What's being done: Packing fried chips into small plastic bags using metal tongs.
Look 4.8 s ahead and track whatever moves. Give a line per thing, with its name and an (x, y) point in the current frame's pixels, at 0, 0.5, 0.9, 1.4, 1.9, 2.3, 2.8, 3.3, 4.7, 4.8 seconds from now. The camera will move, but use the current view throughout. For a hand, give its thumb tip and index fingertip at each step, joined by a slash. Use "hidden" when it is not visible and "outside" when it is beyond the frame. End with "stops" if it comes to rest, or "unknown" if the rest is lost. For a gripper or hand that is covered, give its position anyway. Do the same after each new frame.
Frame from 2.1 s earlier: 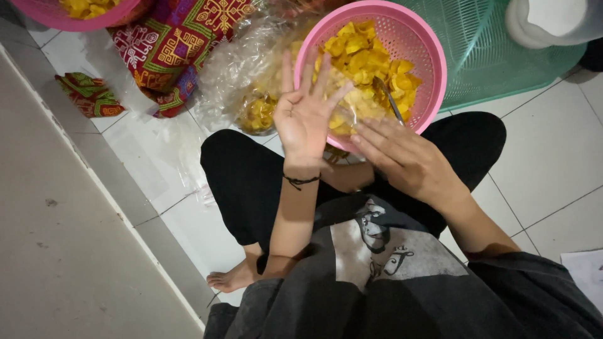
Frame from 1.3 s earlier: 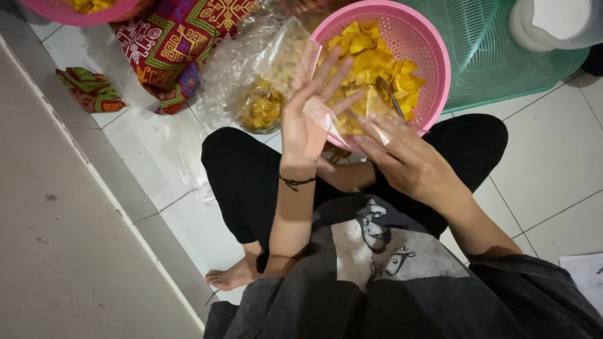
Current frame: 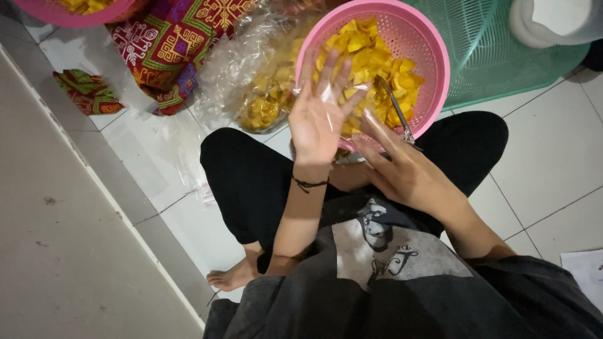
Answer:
small clear plastic bag: (337, 104) (334, 113) (309, 100) (304, 99) (306, 99) (313, 98) (325, 106) (332, 105) (309, 92) (310, 93)
metal tongs: (398, 110) (398, 110) (398, 110) (407, 97) (402, 80) (459, 110) (387, 116) (363, 109) (407, 82) (410, 86)
yellow fried chip: hidden hidden hidden hidden hidden (400, 105) (336, 112) (317, 97) (282, 102) (285, 102)
left hand: (309, 79)/(314, 47) (326, 87)/(327, 56) (271, 82)/(274, 76) (258, 82)/(262, 78) (267, 84)/(270, 80) (274, 88)/(276, 82) (303, 88)/(297, 66) (303, 85)/(304, 65) (267, 96)/(268, 82) (268, 95)/(270, 81)
right hand: (369, 172)/(357, 137) (369, 170)/(355, 133) (389, 126)/(412, 95) (407, 118)/(419, 91) (414, 86)/(409, 76) (485, 121)/(495, 104) (422, 116)/(420, 105) (404, 116)/(398, 101) (429, 84)/(428, 68) (437, 92)/(435, 75)

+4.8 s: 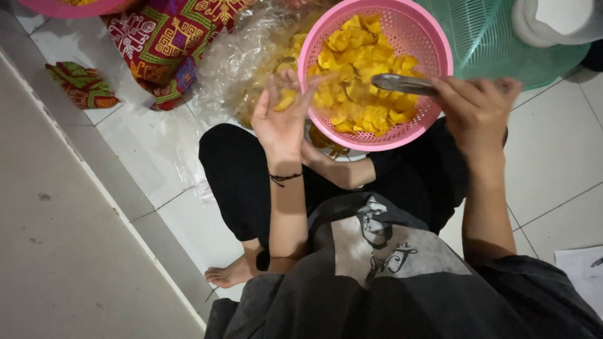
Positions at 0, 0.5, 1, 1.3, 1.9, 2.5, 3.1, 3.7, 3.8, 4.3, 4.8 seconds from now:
small clear plastic bag: (311, 91) (318, 100) (344, 106) (347, 106) (346, 106) (333, 96) (316, 101) (317, 103) (317, 103) (319, 103) (322, 101)
metal tongs: (415, 86) (452, 131) (391, 113) (396, 105) (407, 109) (408, 98) (400, 93) (397, 92) (398, 92) (396, 90) (386, 110)
yellow fried chip: (285, 100) (293, 98) (326, 101) (328, 101) (327, 100) hidden hidden hidden hidden hidden hidden
yellow fried chip: hidden (393, 125) (340, 106) (346, 104) (348, 101) hidden hidden hidden hidden hidden hidden
left hand: (268, 93)/(270, 79) (275, 89)/(275, 65) (318, 90)/(316, 56) (318, 90)/(317, 57) (321, 88)/(319, 59) (303, 85)/(294, 60) (250, 97)/(279, 66) (254, 96)/(275, 72) (255, 95)/(271, 75) (253, 99)/(268, 78) (252, 97)/(267, 85)
right hand: (437, 92)/(437, 74) (488, 137)/(491, 119) (423, 111)/(420, 100) (426, 111)/(429, 95) (440, 116)/(438, 100) (435, 111)/(441, 86) (421, 100)/(414, 82) (420, 96)/(410, 81) (421, 95)/(411, 80) (415, 94)/(405, 78) (407, 117)/(398, 97)

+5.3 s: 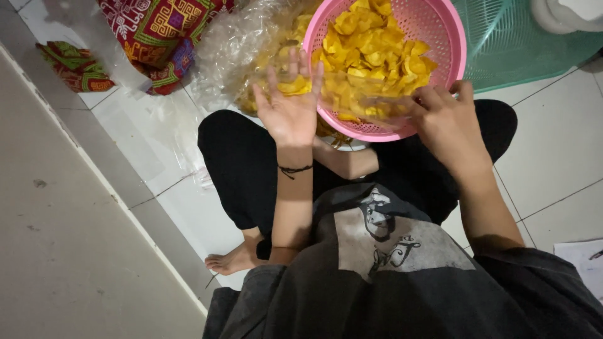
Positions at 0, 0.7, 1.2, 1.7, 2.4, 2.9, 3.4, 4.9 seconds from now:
small clear plastic bag: (324, 89) (324, 90) (323, 89) (324, 90) (342, 96) (344, 96) (325, 85) (324, 85)
metal tongs: (396, 107) (429, 91) (420, 90) (508, 86) (413, 102) (395, 104) (433, 98) (495, 111)
yellow fried chip: hidden hidden hidden (438, 65) (352, 91) (334, 90) (308, 82) (301, 79)
left hand: (252, 83)/(267, 71) (252, 82)/(267, 69) (251, 83)/(265, 69) (249, 87)/(262, 69) (286, 77)/(287, 62) (296, 78)/(292, 58) (275, 79)/(271, 71) (266, 79)/(261, 70)
right hand: (415, 116)/(408, 99) (443, 104)/(445, 79) (444, 96)/(437, 73) (531, 108)/(553, 84) (440, 110)/(446, 98) (423, 110)/(423, 96) (467, 114)/(477, 96) (518, 131)/(538, 108)

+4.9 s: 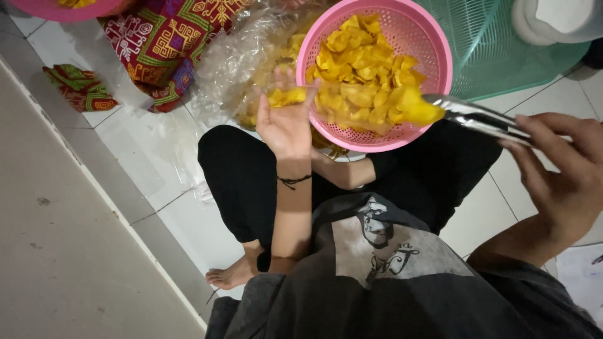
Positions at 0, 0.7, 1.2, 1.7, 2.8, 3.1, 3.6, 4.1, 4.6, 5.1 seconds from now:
small clear plastic bag: (318, 100) (335, 105) (343, 110) (343, 110) (323, 93) (326, 93) (325, 92) (324, 93) stops
metal tongs: (481, 120) (411, 117) (390, 111) (388, 119) (401, 110) (400, 108) (409, 100) (404, 98) (412, 93) (485, 98)
yellow fried chip: (296, 95) (314, 97) hidden hidden hidden hidden hidden hidden hidden hidden
round yellow fried chip: (416, 107) (357, 114) (337, 106) (332, 106) (299, 90) stops
left hand: (263, 96)/(258, 88) (281, 95)/(272, 80) (300, 95)/(290, 70) (303, 94)/(308, 67) (276, 94)/(280, 78) (273, 90)/(280, 74) (278, 91)/(278, 80) (278, 92)/(279, 75) (274, 94)/(276, 82) (274, 96)/(275, 89)
right hand: (505, 137)/(520, 115) (444, 127)/(445, 112) (417, 124)/(419, 105) (415, 120)/(414, 113) (421, 123)/(417, 100) (414, 112)/(407, 102) (432, 111)/(430, 91) (424, 107)/(423, 84) (425, 106)/(428, 85) (498, 113)/(522, 91)

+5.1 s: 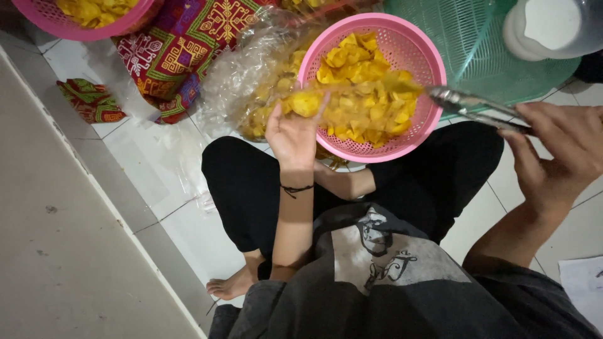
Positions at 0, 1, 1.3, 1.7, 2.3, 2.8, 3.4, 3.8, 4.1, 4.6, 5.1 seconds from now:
small clear plastic bag: (326, 105) (341, 113) (340, 108) (334, 108) (323, 100) (313, 100) (309, 101) (307, 103) (307, 103) (312, 101) (313, 100)
metal tongs: (482, 109) (390, 124) (386, 120) (437, 127) (445, 93) (418, 76) (412, 86) (410, 91) (413, 89) (426, 94) (440, 93)
yellow fried chip: (403, 87) (350, 108) (340, 101) hidden hidden hidden hidden hidden hidden hidden hidden
left hand: (280, 105)/(282, 99) (310, 107)/(313, 78) (309, 105)/(313, 82) (288, 105)/(288, 97) (277, 103)/(278, 86) (272, 105)/(279, 82) (267, 107)/(271, 89) (264, 107)/(261, 91) (263, 107)/(261, 93) (267, 106)/(272, 96) (269, 106)/(273, 96)
right hand: (496, 124)/(518, 104) (431, 126)/(421, 115) (422, 130)/(419, 104) (450, 157)/(462, 116) (460, 118)/(466, 94) (439, 83)/(438, 68) (429, 98)/(428, 72) (428, 101)/(426, 82) (430, 105)/(428, 79) (447, 113)/(448, 88) (465, 99)/(467, 85)

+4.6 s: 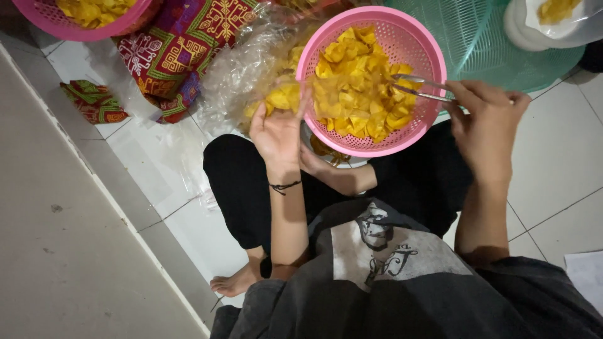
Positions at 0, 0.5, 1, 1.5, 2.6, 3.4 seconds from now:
small clear plastic bag: (309, 98) (310, 97) (306, 98) (309, 100) (319, 97) (327, 100)
metal tongs: (424, 89) (439, 87) (401, 100) (397, 79) (471, 106) (376, 94)
yellow fried chip: hidden hidden hidden hidden (407, 105) (327, 95)
left hand: (264, 104)/(268, 93) (265, 104)/(270, 93) (262, 105)/(263, 92) (266, 106)/(266, 101) (272, 101)/(275, 89) (296, 94)/(309, 81)
right hand: (446, 107)/(447, 82) (464, 93)/(466, 78) (422, 112)/(418, 87) (417, 83)/(410, 65) (496, 117)/(498, 93) (406, 89)/(402, 77)

